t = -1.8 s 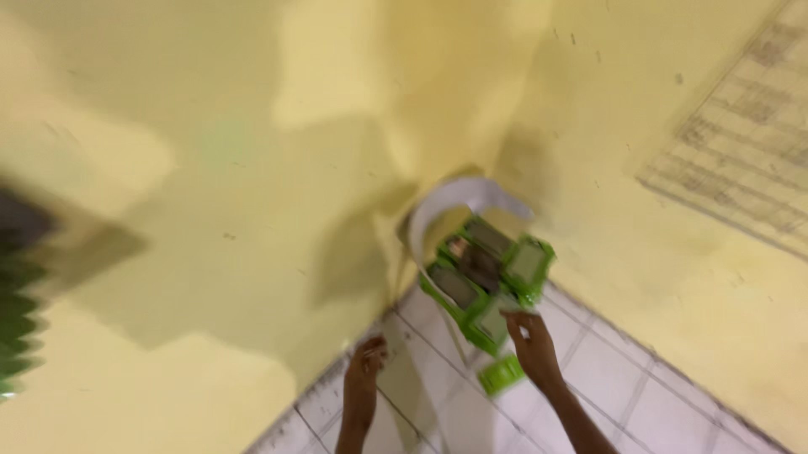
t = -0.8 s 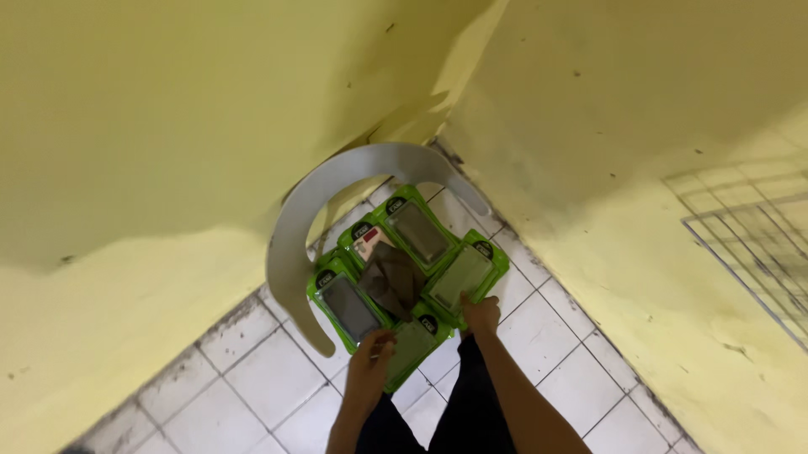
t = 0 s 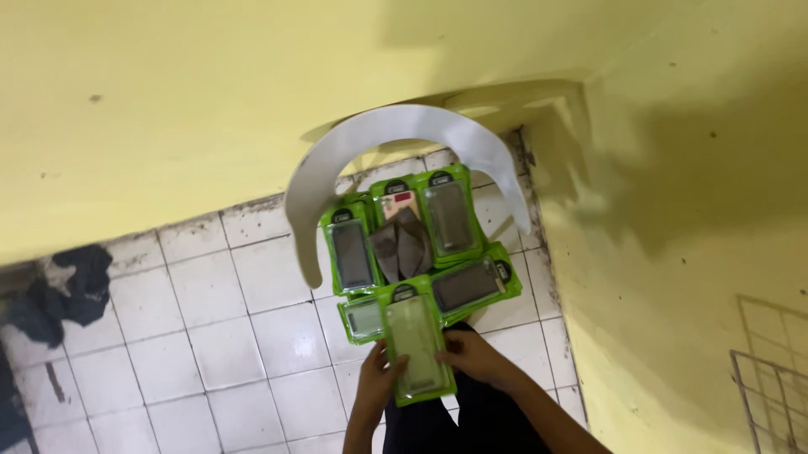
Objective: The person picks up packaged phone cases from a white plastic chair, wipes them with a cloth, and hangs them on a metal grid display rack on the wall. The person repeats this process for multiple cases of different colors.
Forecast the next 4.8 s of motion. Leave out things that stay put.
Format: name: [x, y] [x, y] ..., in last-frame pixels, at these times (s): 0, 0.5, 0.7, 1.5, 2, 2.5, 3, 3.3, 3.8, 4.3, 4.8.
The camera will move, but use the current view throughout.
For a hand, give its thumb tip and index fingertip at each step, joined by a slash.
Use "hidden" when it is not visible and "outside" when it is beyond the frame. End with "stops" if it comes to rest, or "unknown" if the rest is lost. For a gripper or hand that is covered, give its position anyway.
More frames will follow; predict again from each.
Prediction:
gray-brown cloth: [401, 246] [408, 247] [414, 253] outside outside outside outside outside outside [438, 313] [410, 247]
clear phone case in green package: [417, 343] [336, 392] [335, 395] outside outside outside outside outside outside [345, 343] [392, 329]
left hand: [400, 359]/[391, 342] [336, 412]/[327, 390] [335, 413]/[328, 386] outside/[326, 421] outside outside/[211, 437] outside outside outside [352, 343]/[330, 322] [392, 325]/[381, 316]
right hand: [438, 352]/[435, 349] [403, 280]/[411, 257] [415, 276]/[417, 265] outside outside outside outside outside outside [451, 309]/[459, 297] [425, 269]/[423, 232]

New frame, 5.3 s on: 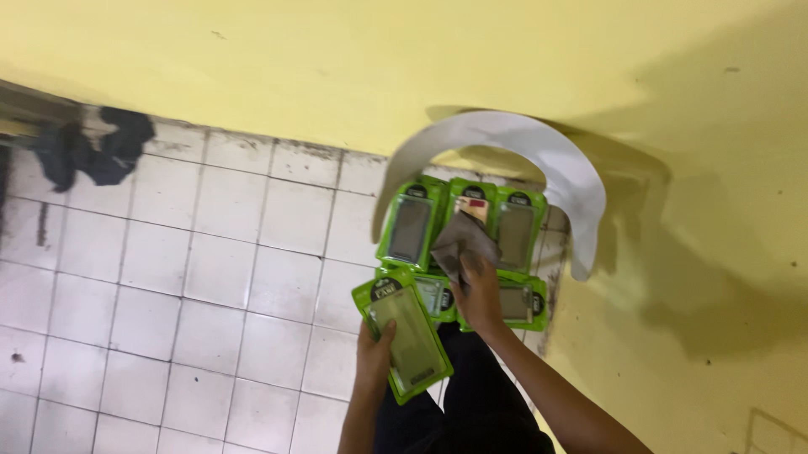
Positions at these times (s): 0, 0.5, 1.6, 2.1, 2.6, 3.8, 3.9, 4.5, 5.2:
gray-brown cloth: [462, 246] [476, 268] stops
clear phone case in green package: [403, 335] [330, 391] outside outside hidden hidden hidden hidden hidden
left hand: [392, 322]/[387, 309] [305, 400]/[308, 375] outside outside unknown
right hand: [451, 282]/[462, 255] [339, 354]/[355, 358] outside outside unknown

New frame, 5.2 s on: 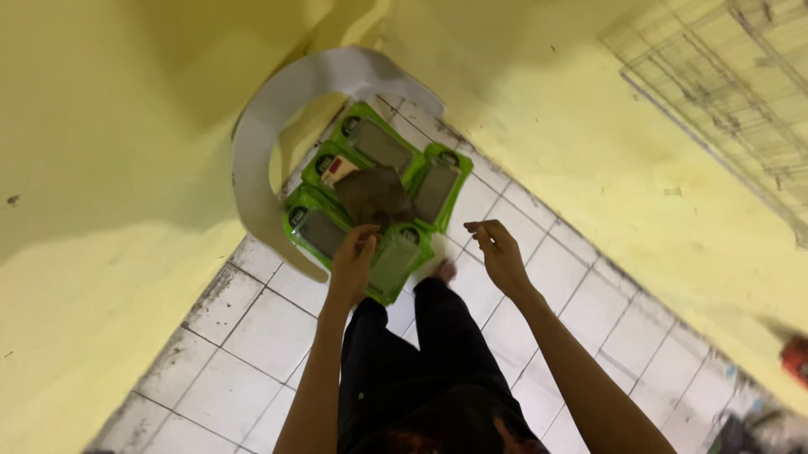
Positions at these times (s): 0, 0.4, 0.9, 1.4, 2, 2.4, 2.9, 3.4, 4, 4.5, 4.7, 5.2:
gray-brown cloth: [374, 197] [374, 197] [374, 197] [374, 197] [357, 210] [367, 208] [315, 246] [305, 327] [360, 233] [318, 404] [279, 378] [290, 319]
smoky gray phone case in green package: [377, 143] [377, 143] [365, 158] [360, 140] [357, 292] [362, 304] [324, 276] [303, 289] [293, 322] [305, 304] [327, 295] [332, 293]
left hand: [372, 241]/[375, 231] [360, 214]/[359, 207] [369, 211]/[356, 196] [381, 220]/[367, 202] [342, 291]/[331, 289] [344, 308]/[325, 296] [297, 312]/[309, 268] [222, 385]/[258, 314] [227, 395]/[250, 336] [256, 382]/[224, 318] [270, 373]/[259, 306] [255, 363]/[277, 287]
right hand: [476, 231]/[465, 230] [422, 176]/[419, 169] [380, 177]/[380, 142] [375, 148]/[379, 128] [351, 202]/[339, 176] [358, 202]/[360, 196] [303, 356]/[247, 296] outside/[234, 418] [387, 251]/[359, 235] outside outside [311, 422]/[267, 373]

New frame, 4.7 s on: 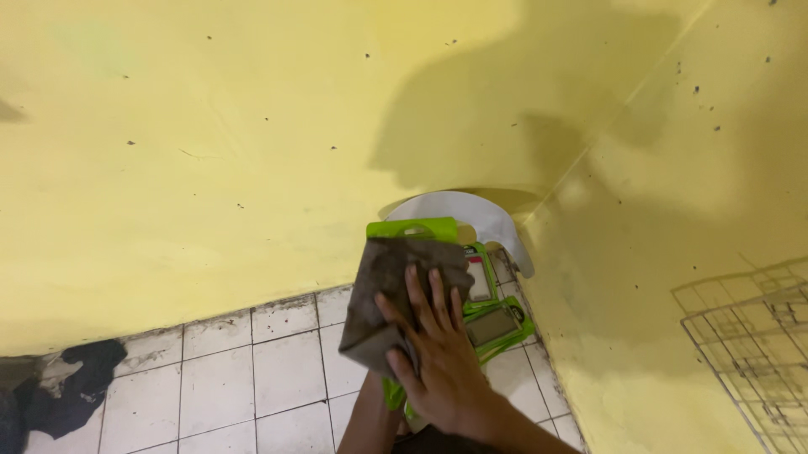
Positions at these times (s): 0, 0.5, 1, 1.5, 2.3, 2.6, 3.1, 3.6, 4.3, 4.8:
gray-brown cloth: [401, 296] [417, 279] [466, 326] [461, 290] [453, 295] [469, 297] stops
smoky gray phone case in green package: [412, 309] [415, 307] [428, 308] [434, 311] [421, 340] [374, 381] outside outside hidden hidden
left hand: [389, 298]/[405, 264] [376, 293]/[415, 265] [415, 292]/[401, 285] [418, 306]/[408, 306] [404, 340]/[396, 338] [350, 379]/[341, 368] outside outside unknown
right hand: [392, 349]/[386, 294] [401, 331]/[395, 292] [474, 313]/[458, 324] [464, 282]/[461, 295] [469, 311]/[480, 297] [407, 331]/[400, 339] [219, 444]/[210, 438] outside unknown

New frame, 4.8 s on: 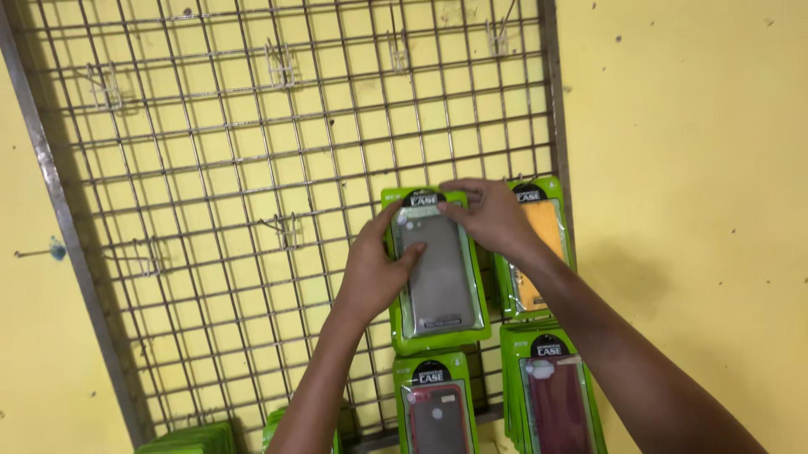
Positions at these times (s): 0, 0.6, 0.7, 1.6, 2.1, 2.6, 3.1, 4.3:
smoky gray phone case in green package: [436, 269] [421, 286] [421, 286] hidden hidden hidden hidden hidden
left hand: [423, 247]/[399, 198] [405, 354]/[379, 298] [416, 418]/[390, 367] outside outside outside outside outside
right hand: [439, 205]/[440, 185] [466, 300]/[468, 264] [496, 355]/[495, 321] outside outside outside outside outside

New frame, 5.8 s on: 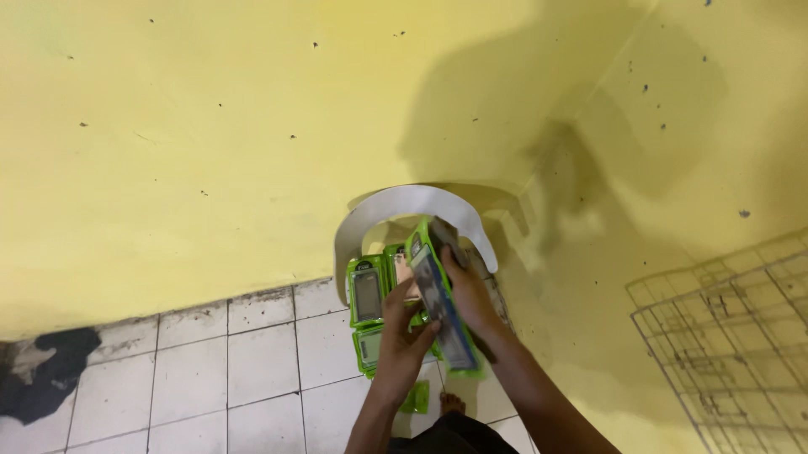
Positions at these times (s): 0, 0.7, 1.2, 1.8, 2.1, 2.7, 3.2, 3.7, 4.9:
gray-brown cloth: [447, 242] [457, 224] [458, 279] [415, 254] [431, 271] [414, 293] [424, 296] [424, 296] hidden
dark blue-edged phone case in green package: [442, 299] [485, 299] [395, 244] [425, 300] [395, 326] [405, 347] [383, 378] [263, 403] outside
left hand: [431, 329]/[411, 283] [441, 278]/[472, 258] [370, 262]/[407, 223] [404, 294]/[421, 280] [375, 334]/[387, 324] [386, 351]/[399, 344] [351, 390]/[373, 374] [254, 434]/[243, 423] outside
right hand: [450, 258]/[442, 253] [455, 238]/[442, 203] [446, 327]/[423, 282] [413, 266]/[397, 264] [429, 278]/[434, 278] [418, 315]/[418, 292] [404, 342]/[400, 346] [284, 392]/[281, 389] outside

